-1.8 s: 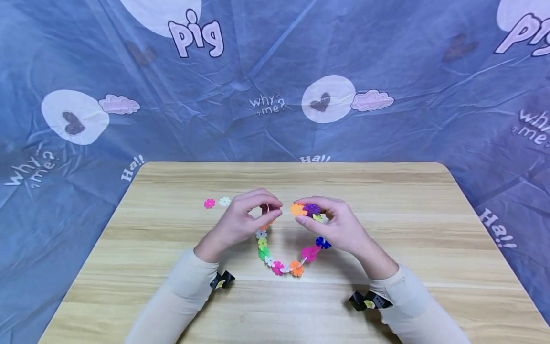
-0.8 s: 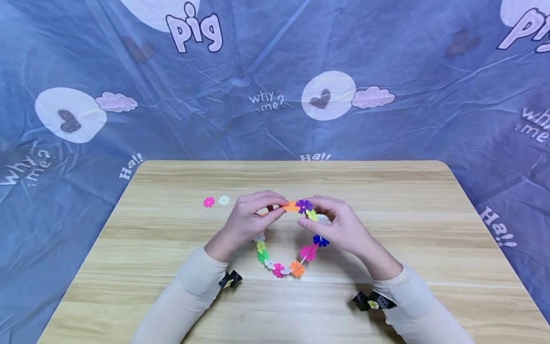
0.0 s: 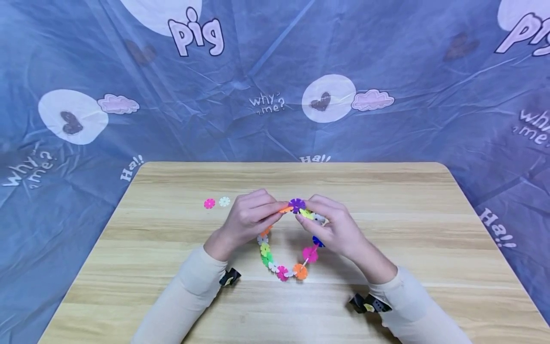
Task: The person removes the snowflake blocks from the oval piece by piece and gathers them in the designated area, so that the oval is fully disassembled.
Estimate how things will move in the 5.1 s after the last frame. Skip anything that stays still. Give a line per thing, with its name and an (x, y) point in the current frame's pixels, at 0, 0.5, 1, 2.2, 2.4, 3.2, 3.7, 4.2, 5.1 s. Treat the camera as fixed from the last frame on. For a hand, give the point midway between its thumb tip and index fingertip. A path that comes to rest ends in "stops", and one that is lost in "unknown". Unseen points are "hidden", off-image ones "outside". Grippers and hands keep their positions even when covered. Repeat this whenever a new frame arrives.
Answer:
orange snowflake block: (286, 209) (285, 212) (282, 214) (260, 199) (254, 200) (238, 200) stops
left hand: (292, 211) (291, 212) (290, 214) (264, 202) (258, 201) (240, 198) (236, 201) (234, 199) (247, 197)

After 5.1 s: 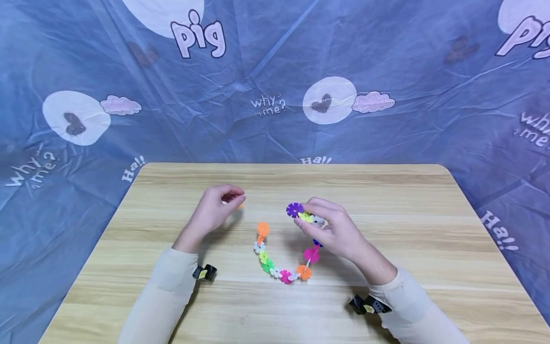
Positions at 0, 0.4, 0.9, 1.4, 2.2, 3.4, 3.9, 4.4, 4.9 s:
chain of colorful snowflake blocks: (286, 276) (287, 277) (287, 277) (287, 279) (291, 271) (293, 269) stops
purple snowflake block: (295, 210) (295, 211) (293, 212) (292, 215) (284, 210) (279, 214) (275, 208) (263, 198) (254, 198)
yellow snowflake block: (306, 218) (305, 218) (304, 219) (304, 221) (296, 215) stops
left hand: (248, 198) (268, 206) (283, 213) (290, 219) (290, 216) (290, 219) (283, 213) (267, 200) (257, 198)

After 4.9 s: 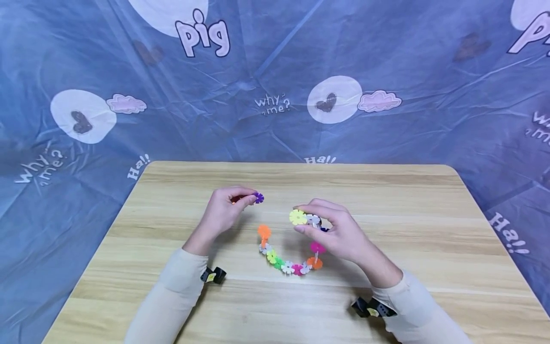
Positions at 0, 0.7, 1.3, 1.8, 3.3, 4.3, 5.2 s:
white snowflake block: (314, 221) (314, 221) (313, 222) (314, 223) (311, 218) (306, 212) (299, 213)
left hand: (260, 197) (256, 202) (255, 201) (254, 201) (294, 219) stops

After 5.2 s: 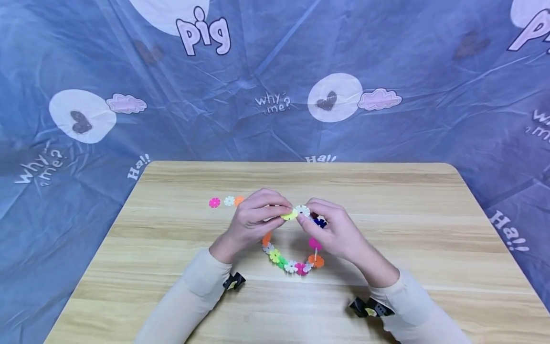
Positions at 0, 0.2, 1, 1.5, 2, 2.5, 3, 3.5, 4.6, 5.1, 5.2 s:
chain of colorful snowflake blocks: (300, 269) (300, 268) (314, 274) stops
yellow snowflake block: (290, 215) (290, 215) (287, 214) (286, 214) (279, 207) (263, 198) (246, 200) (229, 204) (213, 207) stops
left hand: (294, 217) (294, 218) (294, 217) (293, 216) (286, 214) (269, 205) (247, 204) (229, 206) (213, 212) (214, 211) (216, 208)

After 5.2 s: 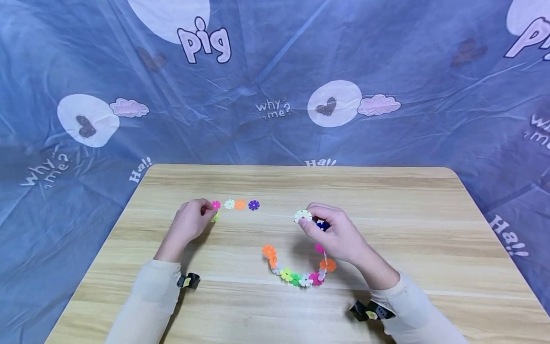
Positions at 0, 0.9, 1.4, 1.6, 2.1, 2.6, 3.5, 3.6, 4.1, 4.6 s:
chain of colorful snowflake blocks: (315, 279) (314, 279) (314, 279) (314, 279) (314, 277) (315, 275) (326, 260) stops
white snowflake block: (302, 217) (301, 218) (299, 218) (297, 218) (298, 220) (287, 215) (284, 217) (283, 217) (280, 215) (270, 214)
left hand: (217, 212) (270, 211) (287, 219) (294, 220) (296, 221) (286, 218) (293, 224) (293, 224) (290, 222) (278, 218)

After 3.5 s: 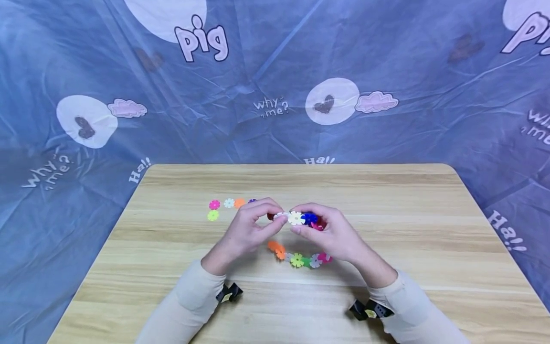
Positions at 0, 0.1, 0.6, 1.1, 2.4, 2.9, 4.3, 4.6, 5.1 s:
white snowflake block: (282, 216) (281, 216) (278, 214) (268, 212) (239, 210) (230, 214) hidden hidden (225, 215)
left hand: (291, 223) (291, 222) (287, 220) (276, 217) (241, 210) (230, 213) (268, 217) (274, 218) (284, 220)

